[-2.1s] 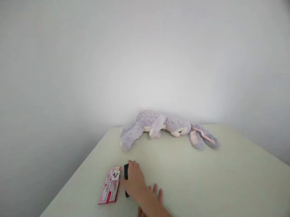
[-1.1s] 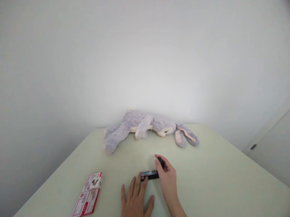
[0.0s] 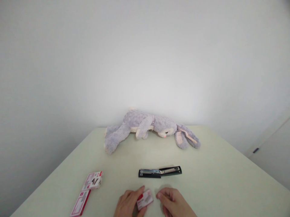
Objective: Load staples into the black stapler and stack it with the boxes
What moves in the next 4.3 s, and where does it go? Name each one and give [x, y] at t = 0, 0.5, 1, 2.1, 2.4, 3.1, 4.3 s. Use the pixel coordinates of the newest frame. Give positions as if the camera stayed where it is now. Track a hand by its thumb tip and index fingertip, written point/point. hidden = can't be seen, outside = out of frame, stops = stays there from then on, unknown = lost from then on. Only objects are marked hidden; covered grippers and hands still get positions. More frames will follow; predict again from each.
black stapler: [160, 172] [160, 172] [160, 172] [160, 172] [163, 182] [158, 187] [151, 187]
red and white staple box: [145, 200] [163, 195] [149, 199] [155, 204] stops
silver strip of staples: hidden [154, 197] [152, 197] [158, 192] [153, 187] [150, 187] hidden
left hand: [141, 207]/[144, 188] [146, 205]/[150, 188] [146, 206]/[150, 187] [144, 178]/[143, 166] [149, 193]/[149, 183] [150, 197]/[150, 187] [147, 196]/[147, 186]
right hand: [157, 192]/[158, 203] [172, 191]/[177, 198] [158, 193]/[153, 197] [160, 202]/[156, 199] [155, 192]/[152, 192] [159, 193]/[156, 190] [159, 192]/[156, 186]

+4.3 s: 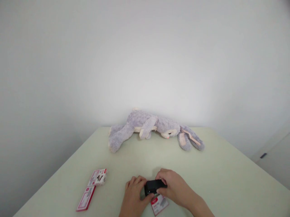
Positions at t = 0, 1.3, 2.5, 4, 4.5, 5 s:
black stapler: [155, 186] [165, 187] [158, 186] [159, 187] stops
red and white staple box: [159, 204] [154, 195] [150, 199] [150, 199] hidden hidden
red and white staple box: [86, 198] [86, 198] hidden [151, 193] hidden hidden
red and white staple box: [93, 178] [93, 178] [93, 178] [91, 194] [148, 194] [152, 193]
left hand: [150, 195]/[150, 185] [151, 209]/[150, 178] unknown
right hand: [162, 192]/[159, 186] [165, 186]/[163, 182] [158, 186]/[156, 181] [159, 188]/[158, 183] [158, 188]/[156, 183] [167, 192]/[166, 181]

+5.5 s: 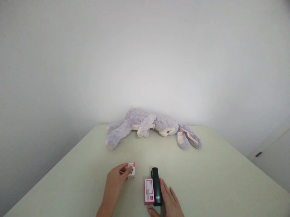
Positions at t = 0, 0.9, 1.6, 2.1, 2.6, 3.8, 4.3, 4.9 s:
black stapler: [156, 186] [172, 182] [208, 177] stops
red and white staple box: [149, 190] [165, 187] [203, 180] stops
small white binder clip box: [131, 169] [162, 170] [193, 166] stops
left hand: [131, 166]/[130, 165] [159, 175]/[163, 174] [179, 173]/[180, 171] [145, 192]/[143, 174] stops
right hand: [153, 207]/[157, 179] [172, 199]/[170, 178] [221, 198]/[223, 185] [153, 192]/[153, 174] stops

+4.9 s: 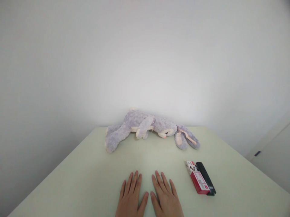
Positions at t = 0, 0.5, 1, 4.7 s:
left hand: [144, 194]/[142, 176] [144, 193]/[141, 176] [192, 181]/[184, 170] unknown
right hand: [153, 193]/[152, 176] [153, 194]/[151, 176] [207, 167]/[207, 160] [174, 188]/[173, 196]

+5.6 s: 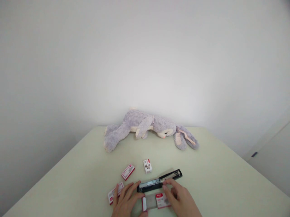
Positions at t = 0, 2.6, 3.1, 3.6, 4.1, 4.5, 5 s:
black stapler: [159, 181] [160, 186] [150, 184] [145, 183] [152, 179] [154, 179] [163, 174]
red and white staple box: [159, 201] [155, 201] [155, 201] [155, 201] [123, 203] [122, 194] [141, 183]
red and white staple box: [115, 193] [115, 193] [115, 193] [115, 193] [118, 190] [118, 188] hidden
red and white staple box: [128, 172] [128, 172] [128, 172] [128, 172] [128, 172] [129, 171] [136, 168]
left hand: [144, 210]/[143, 197] [146, 205]/[145, 190] [148, 208]/[143, 188] unknown
right hand: [164, 188]/[164, 190] [176, 191]/[175, 183] [155, 182]/[161, 181] [146, 190]/[148, 181] [154, 184]/[154, 179] [155, 185]/[157, 180] [159, 165]/[164, 169]

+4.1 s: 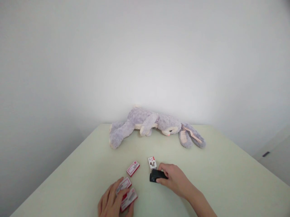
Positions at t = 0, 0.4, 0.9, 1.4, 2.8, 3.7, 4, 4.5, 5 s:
black stapler: [158, 176] [159, 176] [169, 171] [156, 180] [114, 179] stops
red and white staple box: [129, 198] [128, 189] [147, 180] [150, 185] [103, 186] stops
red and white staple box: [124, 185] [124, 184] hidden hidden [95, 187] stops
red and white staple box: [133, 168] [134, 168] [141, 165] [142, 168] [103, 168] stops
small white binder clip box: [152, 163] [152, 163] [152, 163] [149, 168] [109, 168] stops
left hand: [128, 200]/[128, 189] [128, 189]/[131, 169] [150, 178]/[145, 167] [148, 182]/[149, 168] [152, 187]/[151, 171] [149, 187]/[150, 172] stops
right hand: [160, 182]/[160, 176] [161, 182]/[162, 177] [164, 163]/[169, 167] [155, 186]/[154, 178] [162, 187]/[162, 170] [162, 188]/[162, 171] unknown

